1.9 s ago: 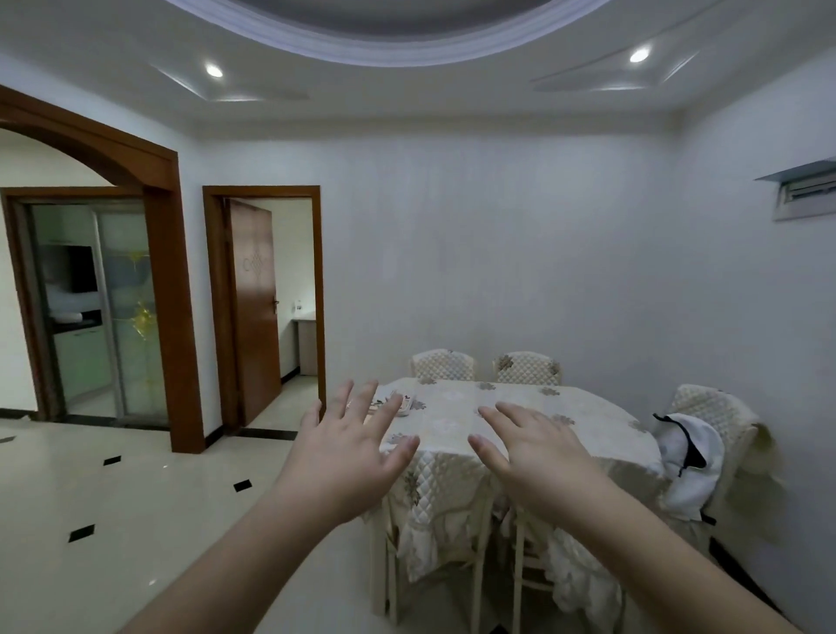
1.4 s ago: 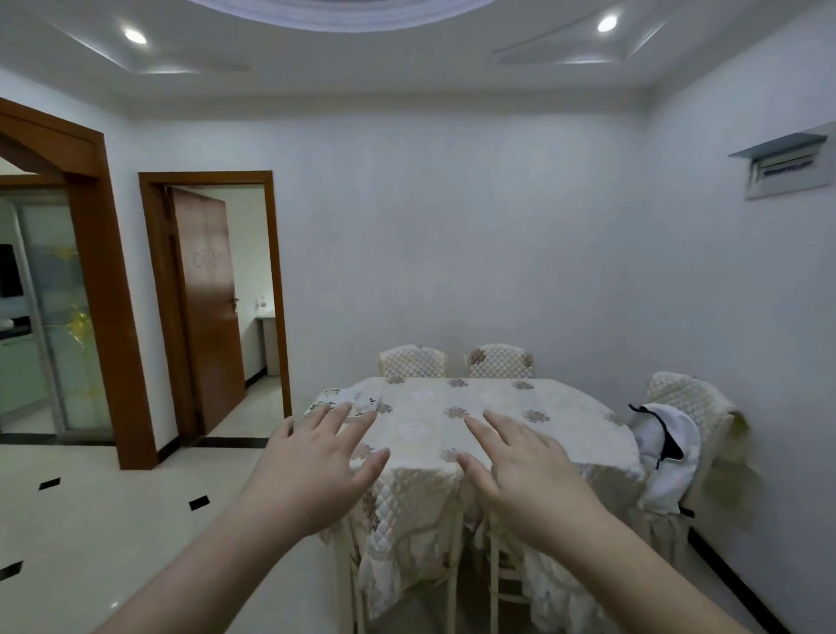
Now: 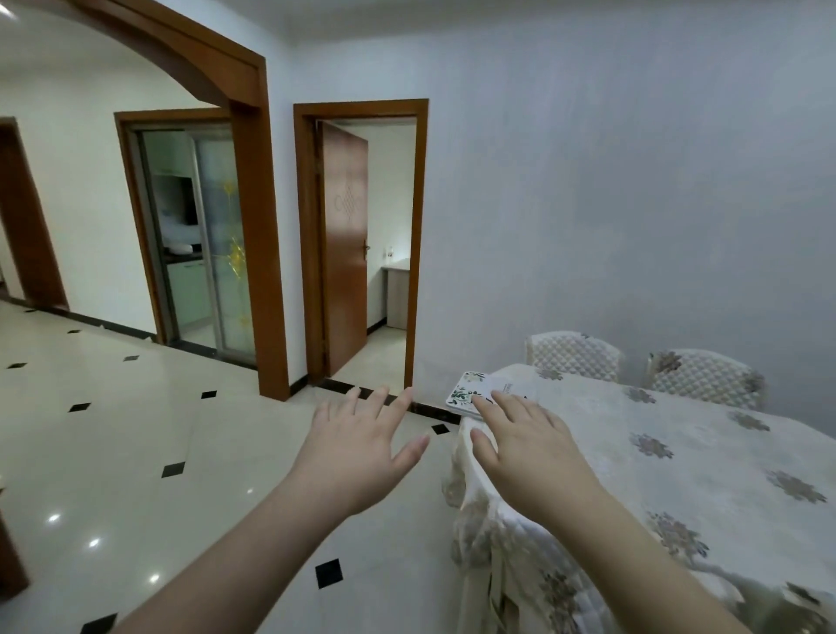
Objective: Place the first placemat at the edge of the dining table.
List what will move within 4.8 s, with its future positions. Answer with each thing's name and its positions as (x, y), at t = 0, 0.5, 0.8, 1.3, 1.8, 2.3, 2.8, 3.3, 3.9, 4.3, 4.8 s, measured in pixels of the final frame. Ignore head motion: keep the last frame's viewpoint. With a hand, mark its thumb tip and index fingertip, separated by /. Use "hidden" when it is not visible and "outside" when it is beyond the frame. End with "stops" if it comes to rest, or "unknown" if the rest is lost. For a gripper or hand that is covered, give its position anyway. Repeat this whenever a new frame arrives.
left hand: (428, 428)/(412, 380) (471, 358)/(457, 331) (475, 344)/(465, 324) (426, 341)/(425, 326) (414, 333)/(420, 327) (453, 340)/(459, 333) (469, 354)/(476, 354) (469, 358)/(482, 361) (474, 372)/(489, 378) (480, 377)/(497, 384) (483, 382)/(497, 387)
right hand: (476, 420)/(471, 383) (503, 369)/(492, 354) (491, 354)/(487, 338) (441, 350)/(444, 333) (432, 344)/(439, 337) (461, 345)/(468, 342) (476, 349)/(488, 350) (472, 368)/(484, 375) (474, 379)/(491, 391) (476, 389)/(492, 403) (471, 400)/(487, 406)

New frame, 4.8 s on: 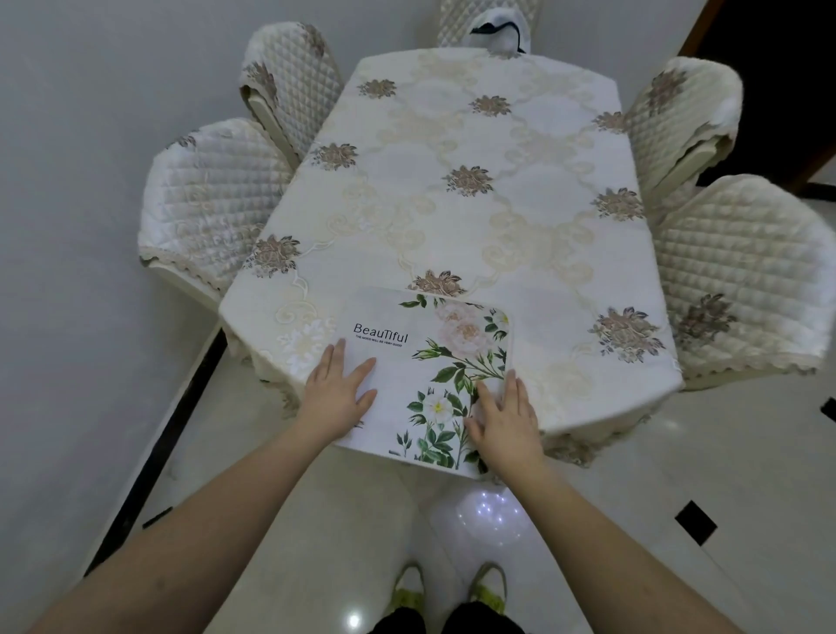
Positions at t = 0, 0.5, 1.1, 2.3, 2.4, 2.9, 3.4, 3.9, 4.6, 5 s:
white floral "Beautiful" placemat: (415, 379) (415, 379) (442, 385) outside outside outside outside outside outside (790, 162)
left hand: (374, 383)/(368, 355) (346, 368)/(332, 340) (363, 376)/(367, 353) (764, 446)/(766, 415) (791, 444)/(798, 416) (822, 347)/(829, 327) outside outside (800, 185)/(785, 174) (730, 164)/(717, 154)
right hand: (469, 412)/(481, 377) (478, 397)/(500, 367) (524, 412)/(534, 388) outside outside outside outside outside outside outside

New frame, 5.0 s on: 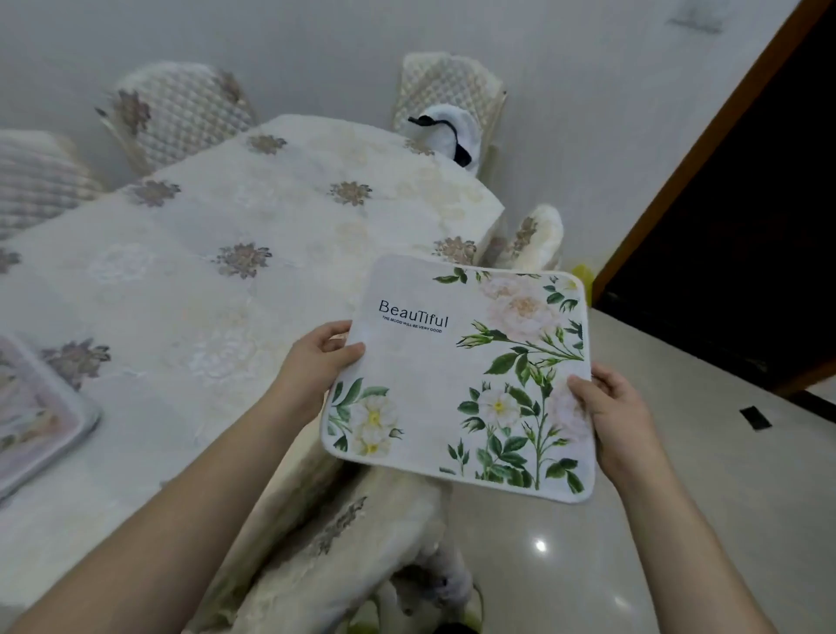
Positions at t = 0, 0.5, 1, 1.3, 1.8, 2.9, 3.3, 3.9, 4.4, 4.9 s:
white floral "Beautiful" placemat: (464, 375) (372, 350) (245, 428) (232, 438) (241, 425) stops
left hand: (360, 351)/(359, 332) (264, 381)/(250, 363) (128, 500)/(111, 493) (130, 514)/(115, 513) (147, 496)/(140, 497) (191, 432)/(168, 405) (185, 439)/(159, 421) (241, 468)/(213, 455) (230, 518)/(200, 502) (175, 525)/(144, 517)
right hand: (569, 380)/(571, 368) (457, 319)/(455, 310) (320, 359)/(318, 354) (291, 368)/(288, 367) (297, 357)/(294, 355) (218, 394)/(202, 380) (245, 373)/(241, 344) (261, 444)/(249, 416) (307, 424)/(286, 390) (237, 448)/(228, 415)

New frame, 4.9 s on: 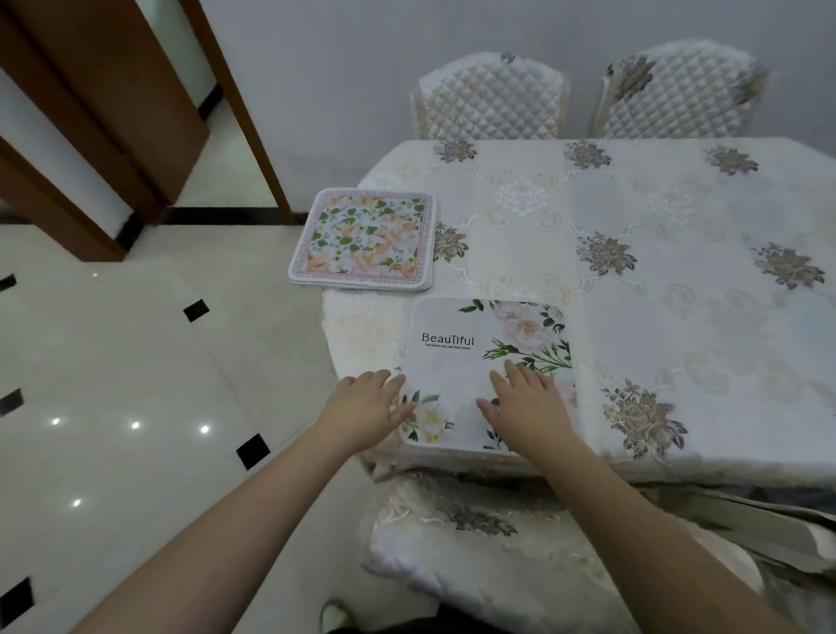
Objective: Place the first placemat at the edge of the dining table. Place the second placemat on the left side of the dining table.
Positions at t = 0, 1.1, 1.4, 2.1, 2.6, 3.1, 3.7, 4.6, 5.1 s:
left hand: (413, 401)/(402, 372) (90, 415)/(106, 372) (113, 348)/(127, 315) (152, 254)/(167, 254) (189, 204)/(212, 197) (289, 194)/(304, 192) (351, 212)/(377, 212) (349, 220)/(382, 210) (358, 211)/(383, 203)
right hand: (479, 394)/(493, 364) (162, 398)/(206, 364) (187, 337)/(217, 318) (199, 259)/(226, 251) (232, 230)/(262, 231) (298, 198)/(332, 200) (349, 239)/(376, 246) (340, 245)/(367, 265) (341, 248)/(364, 274)

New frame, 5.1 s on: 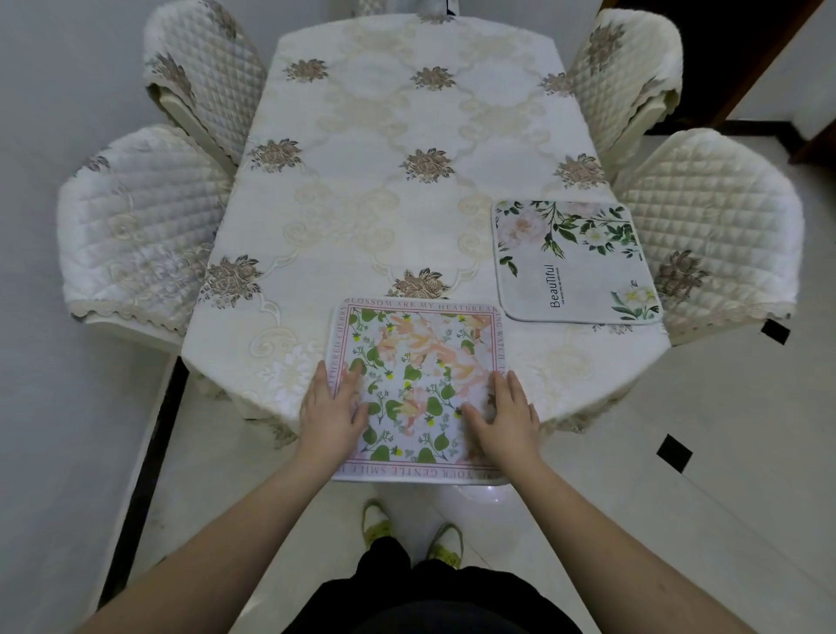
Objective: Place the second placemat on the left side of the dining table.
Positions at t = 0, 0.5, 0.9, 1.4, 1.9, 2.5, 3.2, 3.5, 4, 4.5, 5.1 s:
pink-bordered placemat with lilies and green leaves: (415, 387) (416, 390) (403, 391) (291, 400) (48, 453) (11, 366) (0, 251) outside (113, 192) (206, 185) (256, 219)
left hand: (366, 401)/(355, 364) (341, 378)/(314, 346) (317, 375)/(319, 370) (179, 402)/(184, 400) outside outside outside outside (51, 134)/(61, 134) (171, 122)/(179, 128) (267, 167)/(270, 171)
right hand: (464, 401)/(496, 369) (497, 385)/(518, 358) (488, 377)/(479, 374) (379, 363)/(366, 359) (146, 402)/(141, 398) (108, 315)/(96, 305) (92, 220)/(82, 214) (85, 201)/(80, 196) (180, 220)/(177, 208) (252, 226)/(254, 216) (252, 272)/(255, 266)

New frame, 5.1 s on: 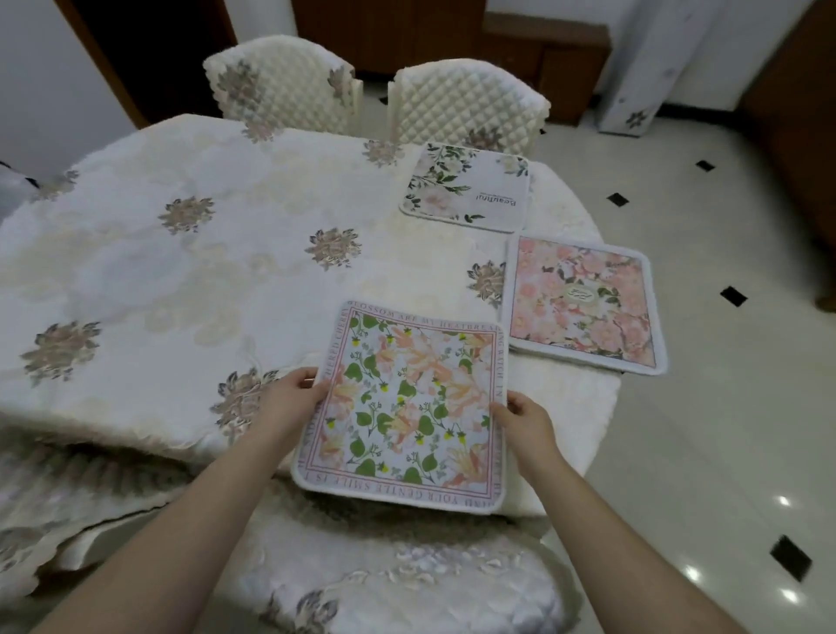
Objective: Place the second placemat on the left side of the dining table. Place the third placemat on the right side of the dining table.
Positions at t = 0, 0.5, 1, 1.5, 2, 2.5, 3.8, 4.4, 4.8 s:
pink-bordered placemat with lilies and green leaves: (408, 401) (416, 422) stops
left hand: (330, 378)/(332, 379) (340, 387)/(337, 387) (341, 389)/(339, 393) (375, 365)/(376, 348) (403, 363)/(404, 332) (377, 364)/(371, 334) (378, 422)/(378, 371) (597, 439)/(589, 382) (740, 468)/(679, 404)
right hand: (493, 401)/(485, 398) (507, 425)/(508, 422) (517, 421)/(516, 419) (466, 374)/(468, 352) (433, 367)/(448, 340) (482, 390)/(498, 368) (503, 443)/(523, 399) (676, 472)/(682, 434) (775, 497)/(774, 464)

